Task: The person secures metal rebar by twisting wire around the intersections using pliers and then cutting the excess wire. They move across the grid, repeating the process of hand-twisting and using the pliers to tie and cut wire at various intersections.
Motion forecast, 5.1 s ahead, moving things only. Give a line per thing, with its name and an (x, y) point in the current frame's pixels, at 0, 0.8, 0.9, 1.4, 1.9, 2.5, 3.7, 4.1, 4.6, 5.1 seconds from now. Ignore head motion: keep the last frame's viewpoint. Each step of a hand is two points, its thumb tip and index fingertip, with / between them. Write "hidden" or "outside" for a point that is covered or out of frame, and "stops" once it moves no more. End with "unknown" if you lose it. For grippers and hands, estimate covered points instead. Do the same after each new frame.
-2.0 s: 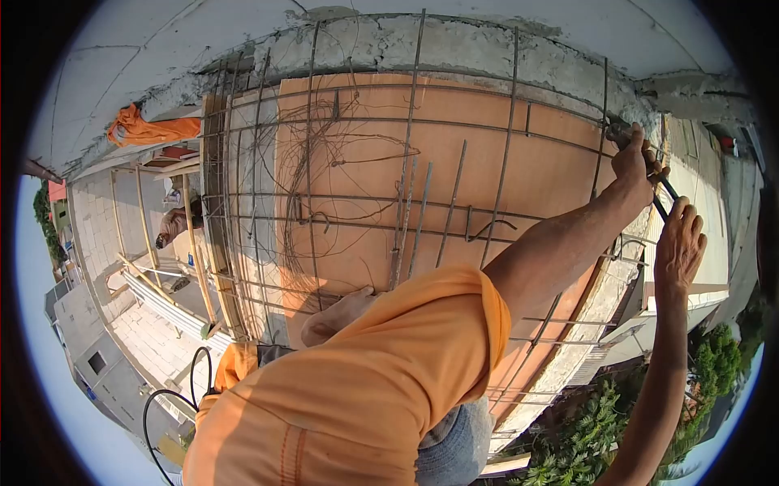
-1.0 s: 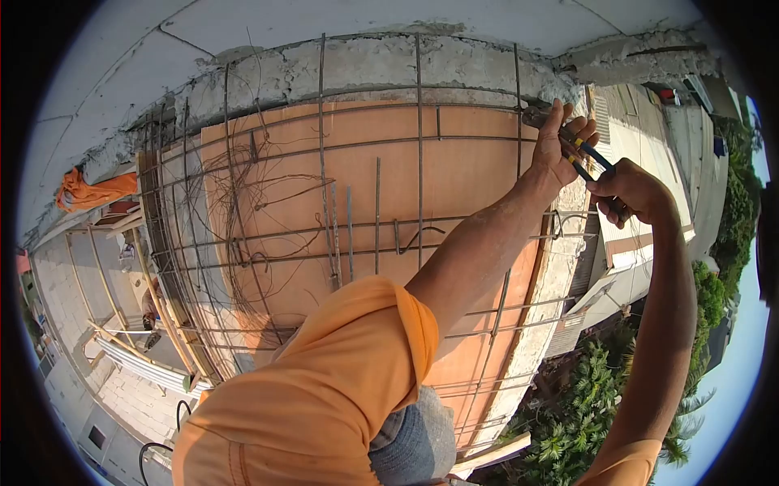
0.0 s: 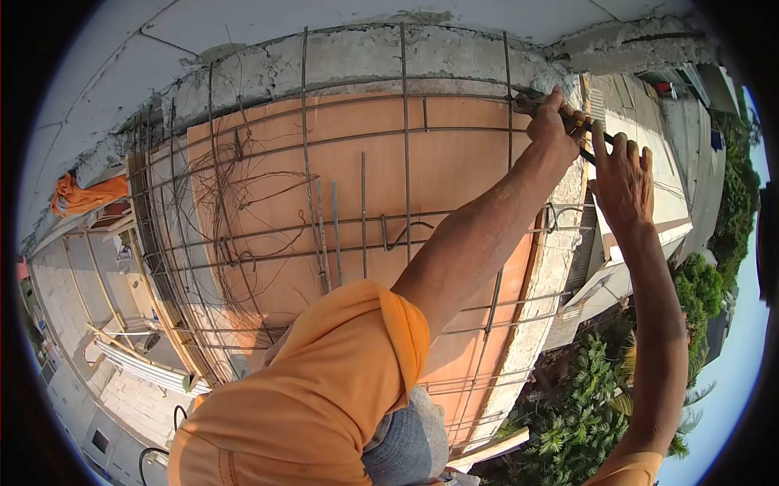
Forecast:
pincer pliers with blue and yellow handles: (575, 126) (572, 132) (577, 133) (574, 125) (574, 118) (569, 128) (570, 132) (574, 134) (564, 154) (560, 163)
left hand: (551, 84)/(562, 103) (548, 87)/(555, 102) (546, 84)/(557, 102) (545, 79)/(552, 95) (536, 77)/(556, 99) (551, 94)/(554, 98) (543, 82)/(561, 106) (536, 93)/(561, 114) (545, 100)/(558, 122) (555, 133)/(562, 144)
right hand: (607, 163)/(604, 119) (608, 160)/(610, 130) (614, 157)/(613, 139) (613, 160)/(612, 147) (618, 137)/(614, 119) (607, 155)/(607, 123) (597, 159)/(608, 142) (601, 167)/(606, 169) (579, 179)/(577, 183) (579, 189)/(572, 185)

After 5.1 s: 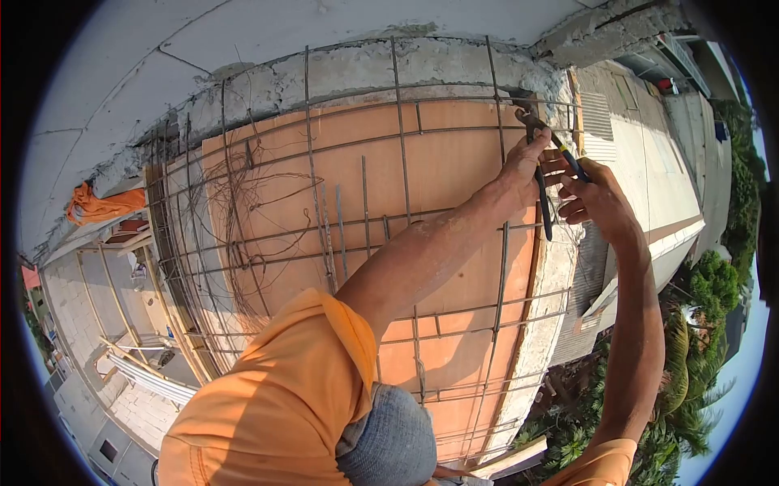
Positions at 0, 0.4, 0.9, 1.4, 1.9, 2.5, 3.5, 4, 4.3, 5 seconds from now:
pincer pliers with blue and yellow handles: (549, 152) (551, 211) (551, 187) (570, 175) (590, 142) (633, 173) (601, 130) (608, 122) (564, 145) (554, 127)
thin tie wire strands: hidden hidden hidden (541, 211) (546, 211) (464, 43) (475, 69) stops
left hand: (542, 124)/(551, 136) (554, 182)/(557, 193) (549, 182)/(544, 154) (552, 201)/(550, 177) (543, 220)/(551, 227) (436, 90)/(446, 97) (418, 92)/(412, 87) stops
right hand: (567, 172)/(563, 171) (553, 237)/(549, 231) (550, 217)/(546, 210) (562, 197)/(560, 189) (588, 174)/(584, 164) (620, 226)/(628, 208) (580, 139)/(584, 142) (591, 148)/(602, 143) (581, 189)/(570, 168) (581, 159)/(576, 153)

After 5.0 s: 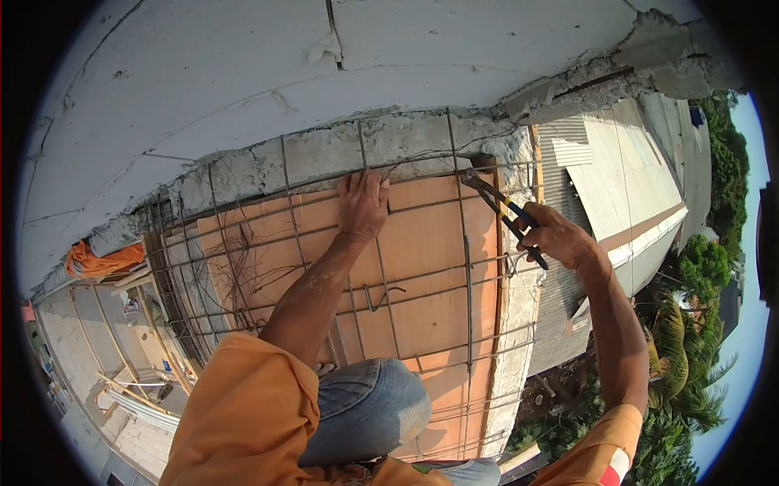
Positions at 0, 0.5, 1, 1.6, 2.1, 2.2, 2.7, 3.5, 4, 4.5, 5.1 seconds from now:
pincer pliers with blue and yellow handles: (504, 209) (501, 210) (506, 211) (506, 197) (512, 182) (512, 181) (507, 187) (501, 202) (502, 191) (498, 202) (504, 184)
thin tie wire strands: (436, 151) (435, 148) (432, 147) (431, 145) (425, 144) (424, 143) (428, 146) (425, 158) (417, 163) (427, 158) (426, 158)
right hand: (526, 239)/(524, 229) (503, 231)/(515, 243) (510, 232)/(520, 241) (542, 220)/(533, 200) (543, 191)/(536, 165) (545, 190)/(542, 166) (522, 196)/(549, 212) (535, 227)/(533, 197) (530, 210)/(533, 195) (520, 240)/(525, 208) (536, 193)/(530, 170)

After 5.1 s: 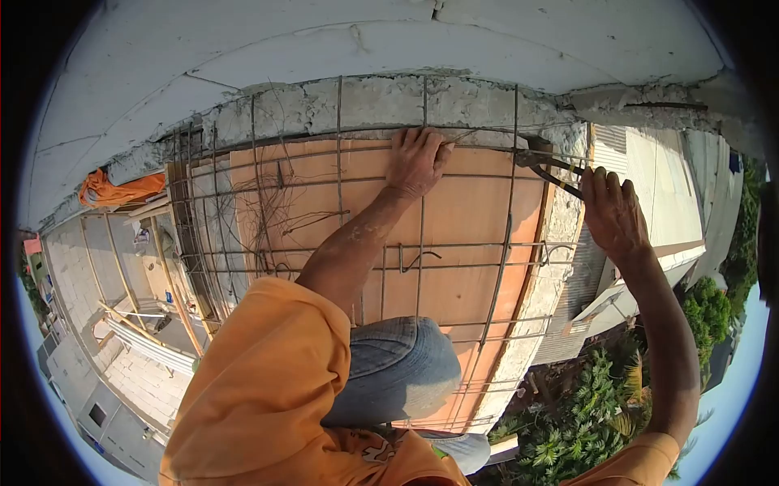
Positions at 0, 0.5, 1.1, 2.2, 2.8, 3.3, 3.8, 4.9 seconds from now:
pincer pliers with blue and yellow handles: (566, 175) (556, 217) (508, 251) (479, 395) (458, 409) (452, 413) (452, 423) (420, 399)
thin tie wire strands: (491, 129) (481, 129) (501, 155) hidden hidden hidden hidden (489, 465)
left hand: (449, 143)/(439, 141) (450, 148)/(437, 115) (463, 162)/(467, 133) (570, 148)/(583, 173) (640, 313)/(636, 320) (574, 443)/(569, 414) (502, 430)/(489, 415) (518, 467)/(506, 463)
right hand: (594, 192)/(593, 168) (575, 223)/(581, 246) (517, 294)/(525, 293) (478, 435)/(478, 416) (449, 441)/(455, 430) (437, 444)/(443, 433) (432, 451)/(435, 446) (473, 467)/(481, 457)

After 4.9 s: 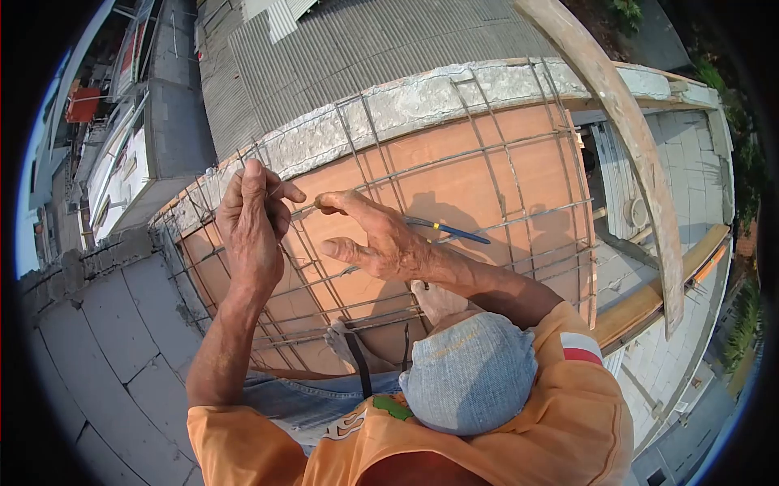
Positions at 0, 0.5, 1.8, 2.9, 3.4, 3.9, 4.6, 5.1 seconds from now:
thin tie wire strands: (302, 209) (320, 228) (335, 227) (365, 249) (361, 250) (362, 255) (347, 235) (376, 247)
left hand: (252, 159)/(276, 180) (293, 168)/(314, 177) (293, 203)/(307, 194) (306, 214)/(312, 201) (293, 217)/(302, 209) (290, 221)/(297, 213) (276, 224)/(289, 221) (389, 237)/(385, 238)
right hand: (327, 239)/(328, 211) (324, 230)/(324, 217) (378, 245)/(380, 247) (405, 250)/(405, 246) (432, 246)/(422, 240) (413, 269)/(412, 271) (406, 250)/(410, 249) (398, 240)/(402, 239)

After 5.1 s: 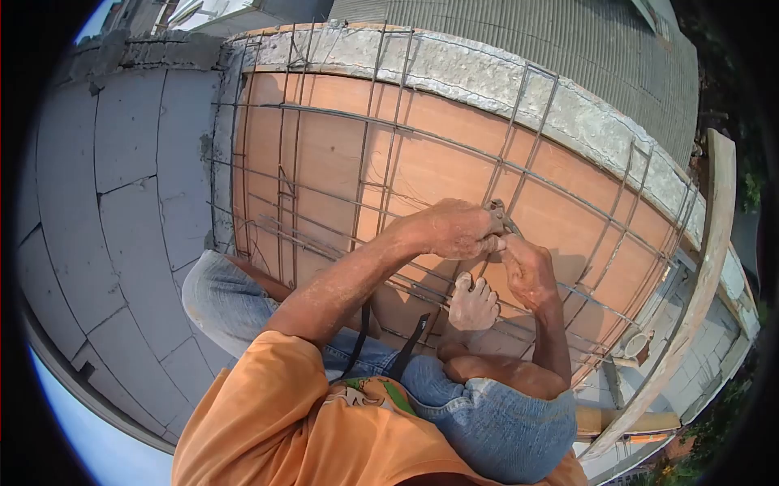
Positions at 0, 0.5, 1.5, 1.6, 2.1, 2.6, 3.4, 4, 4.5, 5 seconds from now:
thin tie wire strands: (477, 236) (462, 231) (436, 170) (437, 155) (467, 145) (510, 118) (495, 168) (580, 205) (606, 272) (619, 253)
left hand: (505, 244)/(493, 235) (490, 236)/(491, 236) (431, 170)/(445, 178) (430, 153)/(441, 174) (443, 157)/(461, 175) (473, 90)/(488, 96) (498, 142)/(497, 142) (577, 181)/(578, 183) (593, 232)/(588, 227) (618, 217)/(615, 202)
right hand: (502, 245)/(504, 246) (504, 243)/(505, 232) (447, 151)/(438, 165) (449, 134)/(438, 149) (542, 86)/(511, 95) (512, 124)/(496, 159) (496, 194)/(493, 185) (580, 237)/(590, 212) (603, 284)/(607, 279) (613, 267)/(617, 262)

